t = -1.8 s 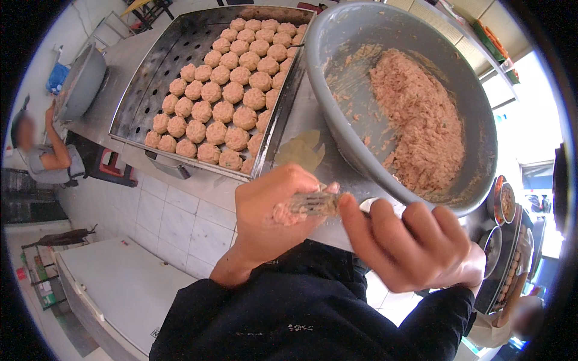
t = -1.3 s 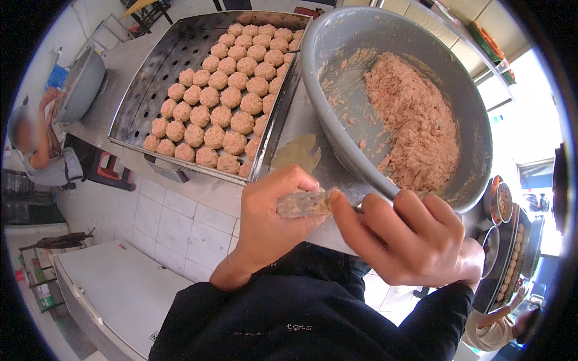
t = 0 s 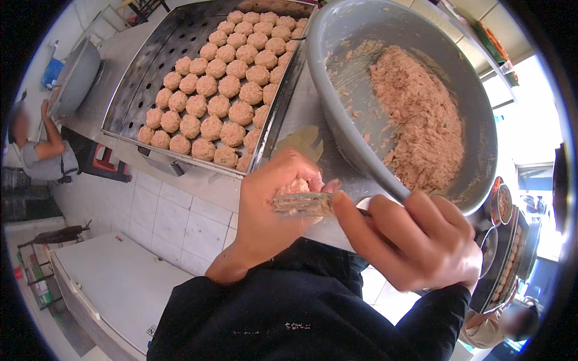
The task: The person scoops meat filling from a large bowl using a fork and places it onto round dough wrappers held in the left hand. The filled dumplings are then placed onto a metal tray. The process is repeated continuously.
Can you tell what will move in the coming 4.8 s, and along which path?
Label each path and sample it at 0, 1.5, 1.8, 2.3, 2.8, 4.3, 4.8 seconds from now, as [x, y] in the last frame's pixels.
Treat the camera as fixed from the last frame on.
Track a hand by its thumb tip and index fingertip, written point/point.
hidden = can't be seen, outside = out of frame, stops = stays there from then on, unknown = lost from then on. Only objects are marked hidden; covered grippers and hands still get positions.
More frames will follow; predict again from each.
metal fork: [323, 204] hidden [459, 157] [459, 157] [459, 157] [441, 141] [444, 146]
meat-filled dumpling: [293, 194] [210, 152] [168, 36] [187, 49] hidden [195, 47] [195, 47]
dumpling wrapper with filling: hidden [296, 195] [296, 195] [309, 195] [309, 195] [300, 187] [306, 190]
left hand: [328, 198]/[313, 187] [304, 244]/[171, 143] [322, 248]/[325, 223] [315, 239]/[321, 221] [305, 227]/[309, 212] [295, 196]/[288, 171] [295, 200]/[302, 185]
right hand: [371, 217]/[349, 198] [270, 184]/[233, 165] [203, 41]/[195, 36] [207, 52]/[197, 52] [203, 49]/[194, 45] [460, 146]/[452, 133] [337, 248]/[336, 225]

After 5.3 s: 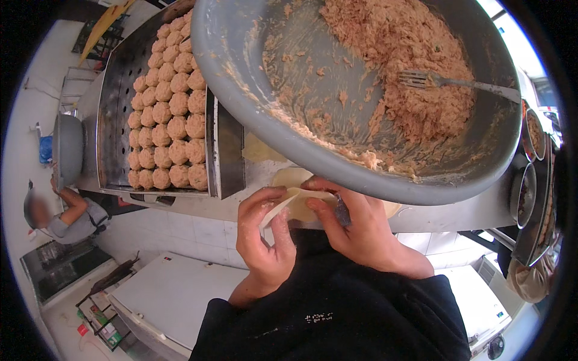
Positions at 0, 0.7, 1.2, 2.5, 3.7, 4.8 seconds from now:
dumpling wrapper with filling: [287, 202] [303, 199] [302, 197] [298, 200] [303, 206] [328, 215]
left hand: [284, 208]/[274, 200] [284, 206]/[275, 191] [296, 206]/[286, 191] [290, 205]/[290, 195] [279, 216]/[289, 200] [321, 225]/[310, 203]
right hand: [313, 206]/[310, 187] [323, 212]/[322, 184] [325, 207]/[321, 185] [312, 208]/[306, 190] [318, 202]/[311, 189] [328, 227]/[340, 197]

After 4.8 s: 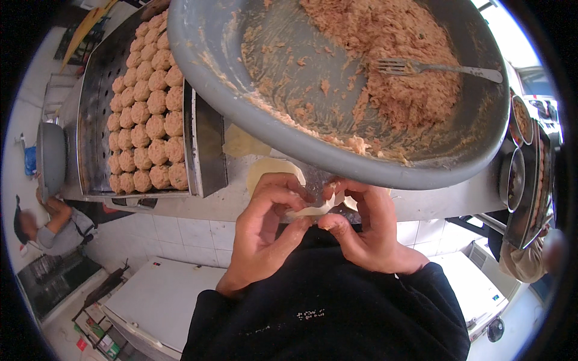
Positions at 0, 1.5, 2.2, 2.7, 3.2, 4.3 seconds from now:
metal fork: [430, 67] hidden hidden hidden hidden [359, 65]
dumpling wrapper with filling: [315, 208] [314, 216] [307, 207] [298, 206] [298, 211] [297, 218]
left hand: [308, 219]/[295, 196] [293, 209]/[312, 193] [291, 212]/[305, 184] [299, 216]/[301, 187] [299, 217]/[302, 181] [305, 225]/[300, 203]
right hand: [316, 220]/[326, 189] [375, 16]/[377, 15] [361, 13]/[361, 14] [335, 14]/[340, 15] [344, 18]/[348, 18] [369, 71]/[383, 69]

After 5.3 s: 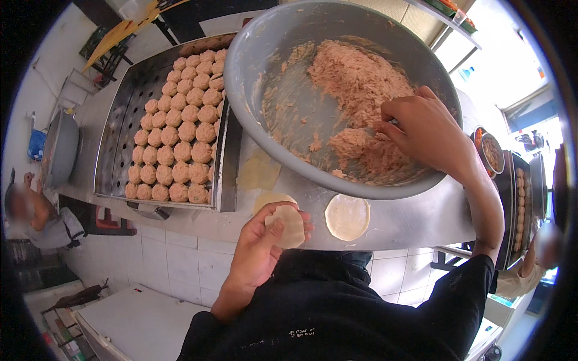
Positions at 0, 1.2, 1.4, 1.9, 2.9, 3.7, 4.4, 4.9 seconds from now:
metal fork: [377, 132] [379, 136] [379, 136] [389, 105] [298, 221] [300, 217] [301, 213] [305, 227]
dumpling wrapper with filling: [286, 227] [280, 227] [277, 222] [257, 206] [248, 212] [247, 209] [250, 205] [267, 231]
left hand: [279, 215]/[293, 205] [271, 216]/[278, 200] [284, 223]/[281, 194] [260, 233]/[253, 180] [263, 237]/[244, 175] [261, 231]/[237, 176] [262, 233]/[247, 180] [270, 248]/[235, 175]
right hand: [382, 123]/[394, 125] [386, 131]/[396, 131] [386, 131]/[397, 131] [404, 106]/[408, 109] [348, 235]/[311, 217] [400, 174]/[378, 155] [345, 225]/[315, 207] [349, 238]/[317, 220]

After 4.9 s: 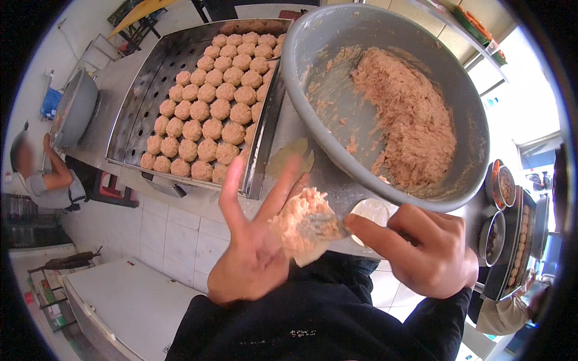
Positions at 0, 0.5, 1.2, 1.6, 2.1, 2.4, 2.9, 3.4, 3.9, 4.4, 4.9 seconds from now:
metal fork: [340, 227] [336, 221] [341, 227] [334, 235] [352, 208] [337, 232] [345, 226] [425, 124] [345, 218] [340, 210] [357, 214]
dumpling wrapper with filling: [303, 226] [296, 224] [285, 218] [289, 222] [290, 206] [290, 215] [292, 221] [291, 206] [302, 227] [303, 211] [290, 210]
left hand: [305, 243]/[278, 162] [325, 225]/[307, 195] [318, 221]/[304, 193] [323, 219]/[309, 213] [330, 213]/[308, 186] [328, 227]/[313, 189] [328, 206]/[314, 205] [330, 202]/[312, 204] [339, 223]/[326, 211] [331, 217]/[316, 203] [332, 221]/[309, 181]
right hand: [378, 244]/[355, 222] [379, 234]/[355, 219] [376, 239]/[359, 218] [378, 237]/[355, 228] [384, 229]/[370, 204] [376, 247]/[361, 221] [388, 240]/[366, 215] [454, 127]/[443, 115] [384, 235]/[363, 214] [385, 227]/[363, 213] [390, 232]/[377, 204]

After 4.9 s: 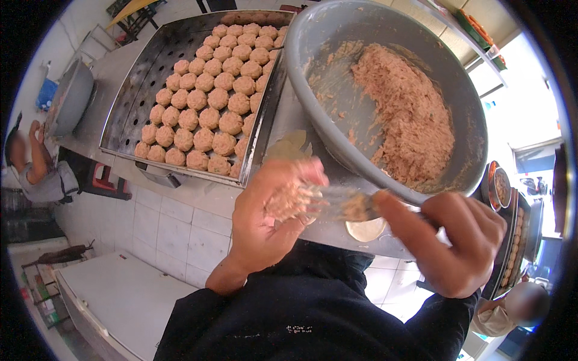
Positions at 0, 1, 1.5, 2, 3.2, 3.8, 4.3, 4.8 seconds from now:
metal fork: [359, 206] [331, 206] [336, 223] [431, 132] hidden hidden [433, 138] [433, 138]
dumpling wrapper with filling: [289, 201] [298, 211] [283, 217] [275, 212] [198, 51] stops
round dough wrapper: hidden hidden hidden hidden [315, 202] [299, 199] [288, 198] [299, 203]
left hand: [332, 214]/[310, 172] [329, 209]/[313, 200] [333, 212]/[320, 184] [330, 216]/[301, 169] [307, 234]/[315, 210] [285, 221]/[293, 213] [271, 207]/[272, 191] [303, 219]/[286, 210]
right hand: [391, 225]/[380, 196] [373, 218]/[354, 202] [373, 238]/[363, 217] [457, 144]/[441, 124] [202, 54]/[194, 53] [202, 109]/[200, 97] [328, 232]/[329, 205] [310, 229]/[314, 203]

